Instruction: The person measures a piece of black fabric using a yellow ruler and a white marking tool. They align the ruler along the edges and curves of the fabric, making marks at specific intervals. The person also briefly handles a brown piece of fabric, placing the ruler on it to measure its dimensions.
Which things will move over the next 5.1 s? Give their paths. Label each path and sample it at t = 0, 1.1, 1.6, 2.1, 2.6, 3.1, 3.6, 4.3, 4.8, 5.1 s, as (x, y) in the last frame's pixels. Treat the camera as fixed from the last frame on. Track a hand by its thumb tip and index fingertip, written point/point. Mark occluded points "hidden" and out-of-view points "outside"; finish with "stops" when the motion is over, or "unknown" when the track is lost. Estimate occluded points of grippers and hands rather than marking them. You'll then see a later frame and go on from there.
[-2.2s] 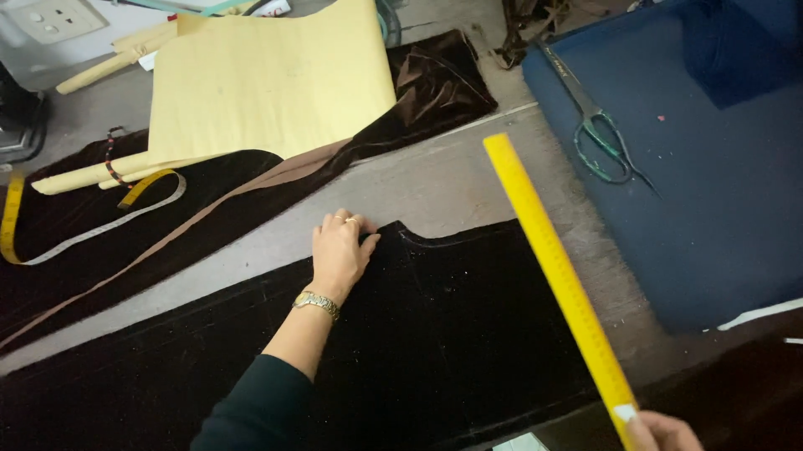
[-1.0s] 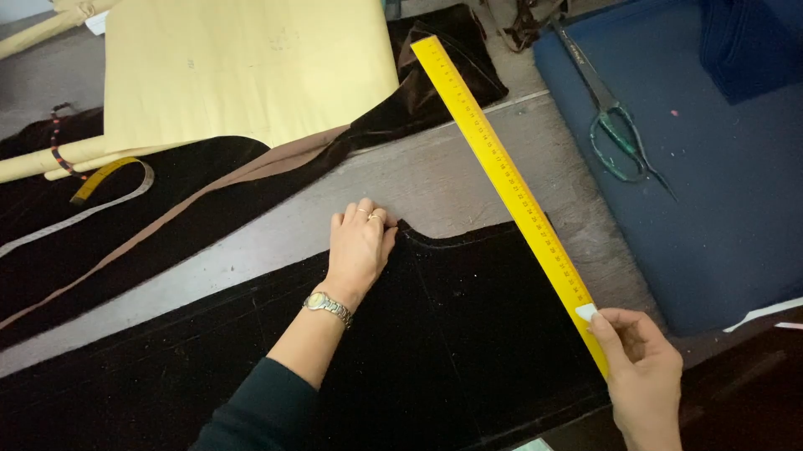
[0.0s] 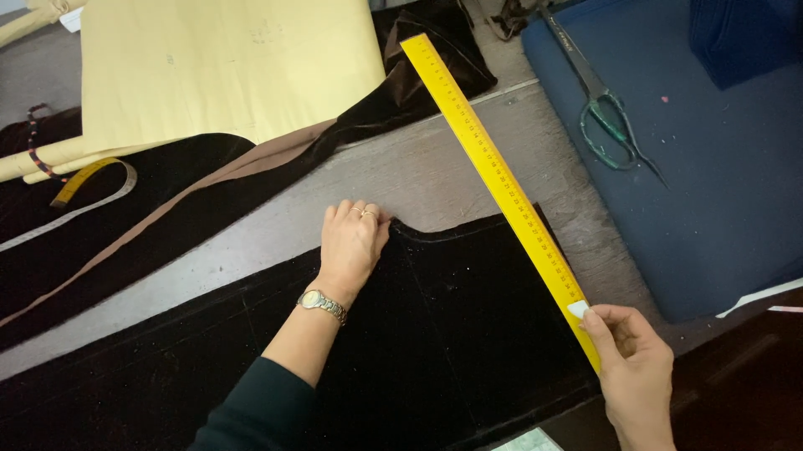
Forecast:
yellow ruler: (514, 213) (510, 216) (509, 217) (508, 218) (508, 218) (507, 220) (502, 227) (492, 234) (350, 248) (337, 250)
white tailor's chalk: (578, 308) (575, 310) (572, 311) (573, 311) (573, 312) (571, 315) (568, 318) (555, 327) (444, 334) (431, 328)
cut black fabric panel: (339, 352) (336, 351) (336, 352) (335, 351) (336, 352) (337, 354) (335, 359) (315, 343) stops
left hand: (386, 221)/(377, 226) (385, 233)/(383, 237) (396, 230)/(389, 231) (387, 224)/(380, 233) (391, 233)/(392, 228) (395, 251)/(393, 252) (395, 258)/(390, 266) (380, 295)/(376, 268) (358, 272)/(366, 265) (321, 231)/(325, 234)
right hand: (585, 315)/(585, 314) (581, 317)/(580, 314) (580, 317)/(577, 314) (581, 317)/(578, 315) (579, 319)/(576, 316) (579, 320)/(577, 318) (575, 325)/(574, 323) (564, 333)/(560, 332) (456, 339)/(454, 343) (443, 327)/(442, 335)

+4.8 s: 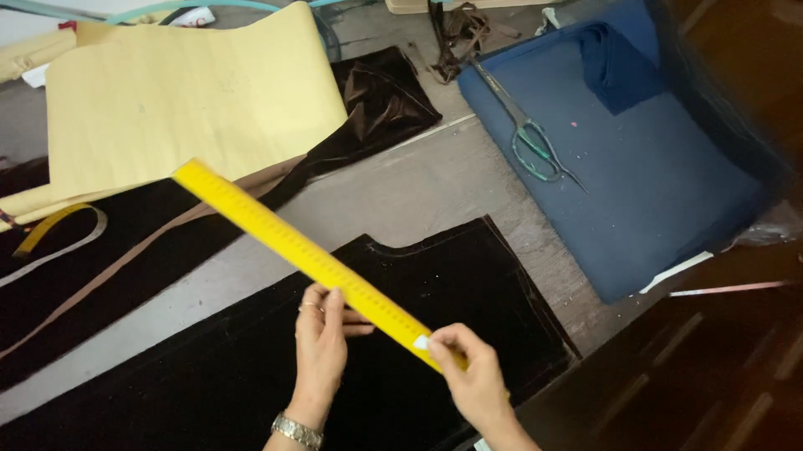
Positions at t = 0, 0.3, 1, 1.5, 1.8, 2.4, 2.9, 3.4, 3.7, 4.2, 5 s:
yellow ruler: (329, 272) (317, 274) (340, 249) (327, 238) (326, 236) (322, 232) (323, 232) (322, 231) (339, 245) (366, 253) (363, 265)
white tailor's chalk: (422, 342) (409, 338) (378, 215) (365, 223) (365, 229) (365, 229) (370, 242) stops
left hand: (338, 292)/(344, 286) (301, 258)/(304, 261) (350, 255)/(348, 259) (363, 249)/(330, 252) (365, 249)/(330, 251) (364, 252)/(329, 252) (362, 252)/(331, 252) (354, 248)/(332, 249) (352, 261)/(344, 260) (363, 252)/(365, 257) (357, 260)/(359, 268)
right hand: (433, 345)/(431, 349) (420, 335)/(419, 343) (384, 211)/(384, 214) (371, 220)/(371, 226) (372, 224)/(372, 230) (370, 226)/(371, 231) (376, 235)/(373, 234) stops

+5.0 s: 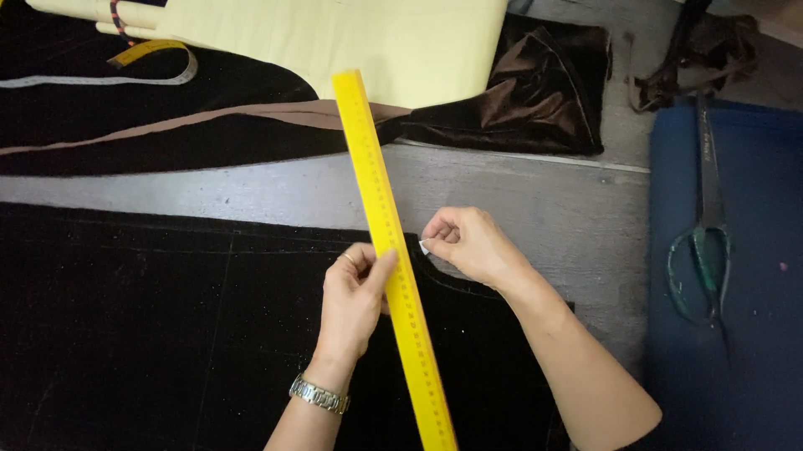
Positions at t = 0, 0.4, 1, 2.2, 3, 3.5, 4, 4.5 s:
yellow ruler: (394, 263) (406, 285) (412, 302) (419, 311) (426, 318) (439, 322) (440, 323) (462, 333)
white tailor's chalk: (424, 247) (426, 243) (427, 245) (426, 243) (431, 256) (432, 254) (433, 261) (439, 267)
left hand: (390, 256)/(389, 263) (380, 253)/(396, 263) (401, 254)/(400, 265) (407, 265)/(401, 267) (405, 269)/(401, 275) (415, 274)/(409, 280) (416, 275)/(409, 281) (420, 286)/(413, 290)
right hand: (428, 246)/(425, 238) (429, 243)/(427, 234) (429, 244)/(426, 236) (430, 240)/(426, 234) (433, 250)/(428, 247) (434, 253)/(430, 251) (435, 255)/(429, 257) (439, 264)/(437, 263)

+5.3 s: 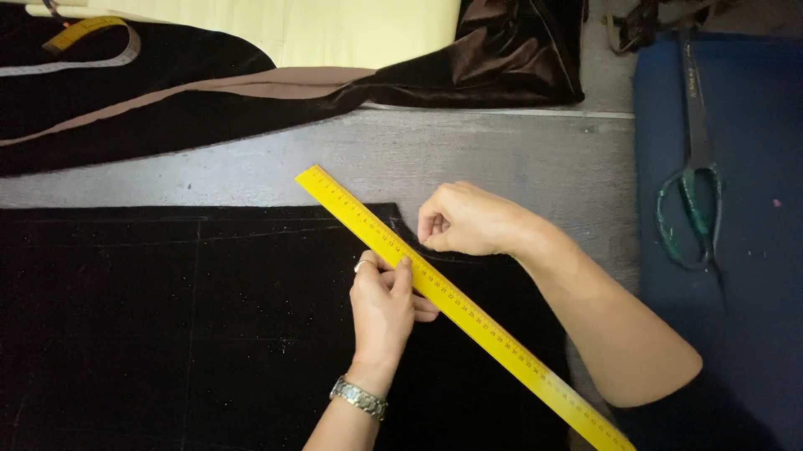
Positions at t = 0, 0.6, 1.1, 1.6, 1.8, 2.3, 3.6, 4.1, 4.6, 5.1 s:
yellow ruler: (457, 307) (447, 289) (228, 298) (264, 287) (306, 263) (356, 243) (305, 257) (291, 251) (282, 246) (300, 272)
white tailor's chalk: (425, 244) (429, 245) (431, 242) (429, 243) (430, 246) (430, 244) (435, 246) (434, 246) (435, 246) (458, 247)
left hand: (403, 261)/(398, 267) (408, 265)/(395, 276) (186, 238)/(209, 237) (245, 285)/(249, 283) (334, 267)/(324, 267) (378, 251)/(358, 251) (330, 260)/(316, 265) (321, 254)/(309, 258) (323, 254)/(308, 259) (339, 272)/(314, 282)
right hand: (428, 245)/(426, 247) (434, 243)/(426, 248) (433, 243)/(429, 247) (434, 245)/(429, 248) (433, 247)/(427, 250) (431, 248)/(430, 246) (439, 246)/(438, 248) (438, 246)/(437, 248) (438, 247)/(437, 249) (459, 248)/(457, 253)

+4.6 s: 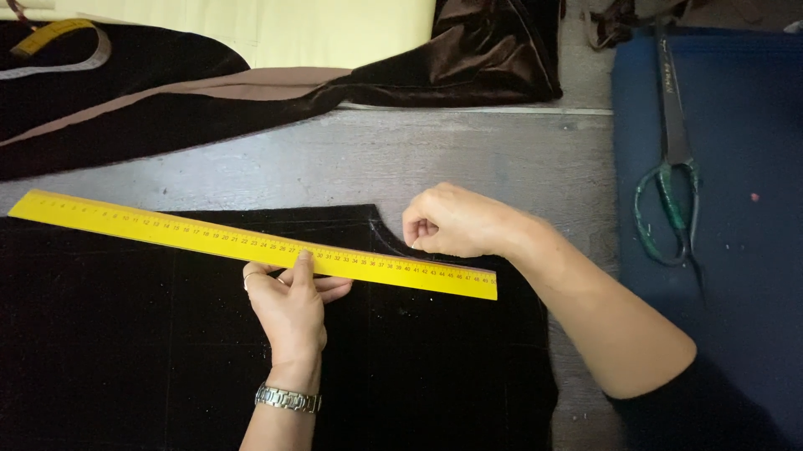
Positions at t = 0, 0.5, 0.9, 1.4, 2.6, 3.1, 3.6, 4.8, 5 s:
yellow ruler: (261, 248) (279, 273) (258, 282) (269, 277) (274, 269) (275, 269) (278, 269) (305, 272) (305, 273)
white tailor's chalk: (415, 244) (438, 245) (511, 252) (570, 255) (583, 249) stops
cut black fabric panel: (248, 332) (248, 332) (248, 332) (248, 332) (288, 319) (293, 320) (297, 321) stops
left hand: (303, 255)/(288, 260) (319, 273)/(294, 283) (306, 280)/(282, 278) (317, 277)/(296, 275) (327, 272)/(303, 276) (325, 271)/(300, 280) (328, 271)/(302, 278) (363, 274)/(338, 285) (365, 274)/(339, 286)
right hand: (419, 245)/(419, 247) (440, 246)/(438, 251) (518, 244)/(519, 249) (573, 248)/(575, 253) (521, 300)/(526, 279) (531, 305)/(532, 289) (541, 296)/(547, 280) (561, 300)/(554, 279) (565, 299)/(558, 279)

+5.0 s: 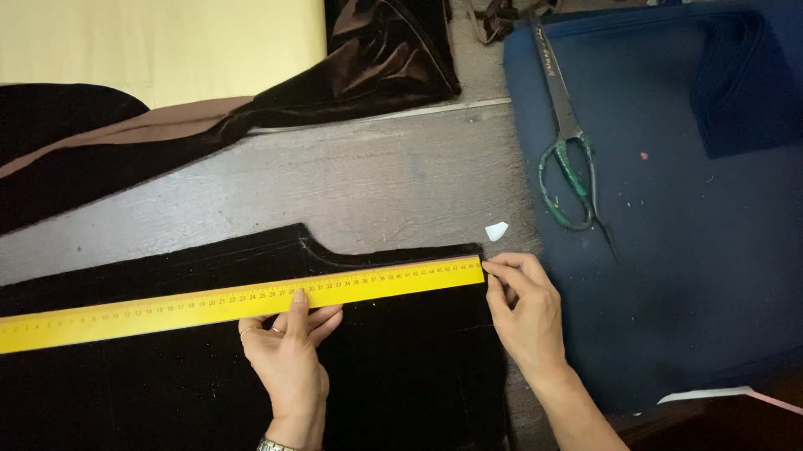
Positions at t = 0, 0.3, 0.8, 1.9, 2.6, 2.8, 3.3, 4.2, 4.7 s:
yellow ruler: (235, 304) (236, 304) (256, 304) (259, 295) stops
left hand: (298, 294)/(274, 311) (299, 294)/(277, 310) (297, 302)/(305, 317) (342, 302)/(351, 280) (344, 302)/(354, 281) (344, 302)/(356, 283) (410, 330)/(403, 285) (384, 316)/(403, 286) (376, 301)/(391, 279)
right hand: (491, 280)/(482, 263) (482, 284)/(473, 266) (486, 282)/(475, 266) (485, 284)/(483, 273) (483, 285)/(484, 272) (486, 283)/(485, 269) (493, 234)/(500, 223) (493, 236)/(503, 229) (496, 234)/(493, 228)

